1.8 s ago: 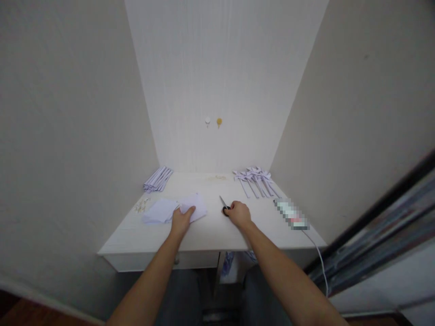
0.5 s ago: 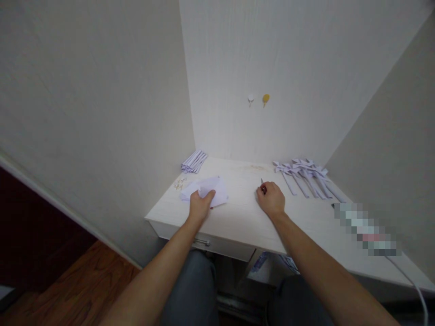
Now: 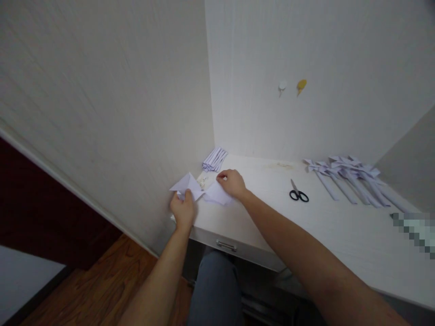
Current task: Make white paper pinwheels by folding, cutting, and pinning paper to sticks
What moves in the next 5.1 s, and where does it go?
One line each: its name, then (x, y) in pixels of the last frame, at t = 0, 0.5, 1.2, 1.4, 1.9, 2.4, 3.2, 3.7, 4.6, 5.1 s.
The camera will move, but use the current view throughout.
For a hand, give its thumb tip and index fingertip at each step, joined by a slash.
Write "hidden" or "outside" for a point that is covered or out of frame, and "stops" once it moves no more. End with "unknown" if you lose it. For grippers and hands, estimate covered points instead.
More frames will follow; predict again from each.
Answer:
white paper square with diagonal cuts: (188, 187) (188, 188) (189, 189) (190, 188) (191, 189) (255, 155) (292, 181) (292, 190) (293, 196) (298, 196)
small white pin: hidden hidden hidden (205, 176) (232, 175) (285, 150) (310, 177) (302, 186) (303, 180) (301, 182)
left hand: (188, 190)/(189, 191) (187, 190)/(189, 190) (188, 191)/(190, 192) (188, 191)/(190, 192) (190, 191)/(191, 192) (258, 154)/(252, 155) (295, 182)/(292, 183) (289, 181)/(289, 172) (295, 182)/(296, 185) (300, 184)/(299, 184)
right hand: (218, 180)/(219, 177) (198, 186)/(199, 181) (199, 181)/(201, 176) (201, 179)/(203, 174) (231, 176)/(230, 176) (286, 150)/(285, 150) (310, 176)/(308, 178) (301, 185)/(302, 188) (305, 182)/(303, 178) (303, 183)/(300, 182)

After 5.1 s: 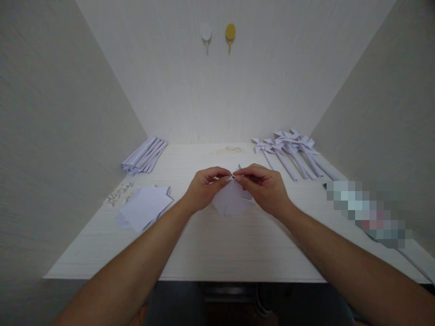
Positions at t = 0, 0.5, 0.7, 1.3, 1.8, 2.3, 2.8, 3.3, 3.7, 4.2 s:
white paper square with diagonal cuts: (232, 196) (230, 198) (228, 198) (227, 201) (224, 206) (226, 218) (228, 212) (227, 213) stops
small white pin: (233, 177) (234, 174) (233, 176) (233, 177) (231, 182) (232, 194) (232, 186) stops
left hand: (232, 179)/(233, 178) (232, 177)/(230, 179) (232, 176)/(230, 180) (233, 179)/(230, 180) (231, 183)/(228, 184) (232, 194)/(228, 194) (233, 186)/(229, 189) (227, 185)/(227, 189) stops
right hand: (235, 177)/(233, 177) (236, 177)/(234, 176) (235, 178)/(233, 177) (234, 179)/(233, 178) (232, 184)/(230, 183) (231, 195)/(231, 195) (233, 188)/(230, 189) stops

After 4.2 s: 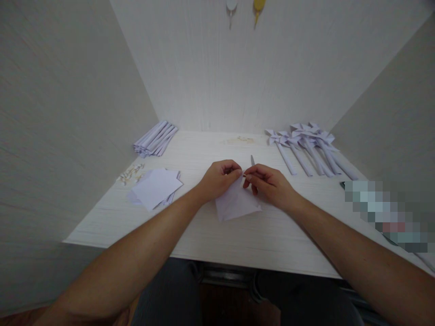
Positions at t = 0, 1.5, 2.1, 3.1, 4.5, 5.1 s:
left hand: (243, 172)/(241, 177) (240, 182)/(239, 180) (251, 173)/(248, 172) (250, 173)/(247, 168) (250, 175)/(250, 171) (248, 171)/(250, 170)
right hand: (245, 176)/(243, 177) (243, 185)/(242, 184) (254, 175)/(252, 175) (253, 174)/(251, 176) stops

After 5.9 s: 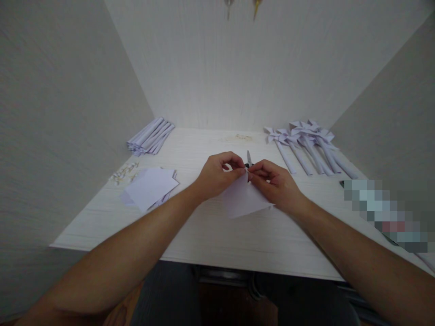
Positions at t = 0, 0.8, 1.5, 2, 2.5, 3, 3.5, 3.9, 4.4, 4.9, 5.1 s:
white paper square with diagonal cuts: (244, 197) (236, 192) (235, 193) (235, 195) (236, 196) (234, 192) (234, 194) (237, 196) (238, 188) stops
left hand: (244, 171)/(244, 169) (241, 171)/(247, 171) (241, 173)/(246, 175) (241, 175)/(243, 178) (243, 176)/(242, 178) (243, 175)/(243, 176) (239, 178)/(241, 177) (241, 180)/(243, 180) (226, 172)/(230, 162) (226, 173)/(237, 167) (229, 172)/(238, 171)
right hand: (247, 176)/(247, 174) (249, 176)/(247, 175) (250, 177)/(246, 178) (249, 178)/(248, 178) (250, 175)/(249, 175) (248, 173)/(251, 173) (245, 178)/(247, 176) (242, 181)/(249, 179) (250, 176)/(255, 175) stops

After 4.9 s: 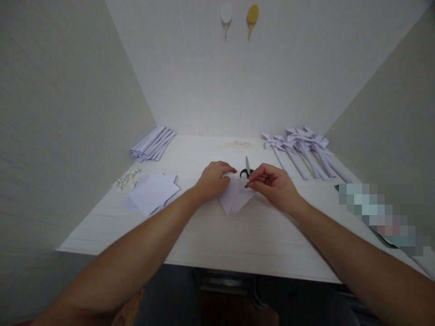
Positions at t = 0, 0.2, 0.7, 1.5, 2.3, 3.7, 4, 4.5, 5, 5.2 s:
small white pin: (246, 185) (249, 182) (249, 182) (252, 175) (250, 176) stops
left hand: (226, 178)/(236, 173) (228, 177)/(237, 176) (234, 175)/(238, 171) (243, 172)/(246, 173) (248, 173)/(244, 176) (248, 173)/(244, 181) (247, 172)/(244, 179) (246, 172)/(244, 177) (244, 174)/(241, 175) (245, 177)/(242, 176)
right hand: (246, 185)/(252, 182) (248, 183)/(254, 182) (250, 182)/(254, 182) (253, 176)/(259, 174) (252, 176)/(256, 175) (250, 181)/(252, 179) stops

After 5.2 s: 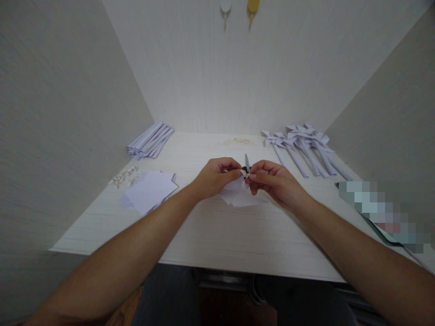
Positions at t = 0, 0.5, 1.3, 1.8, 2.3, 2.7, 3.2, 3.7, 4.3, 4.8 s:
right hand: (249, 177)/(253, 174) (249, 175)/(252, 174) (251, 177)/(252, 174) (248, 177)/(250, 173) (245, 174)/(251, 178) (243, 176)/(248, 178) (241, 178)/(248, 180) (242, 178)/(249, 180) (242, 181)/(246, 175) (245, 186)/(248, 179)

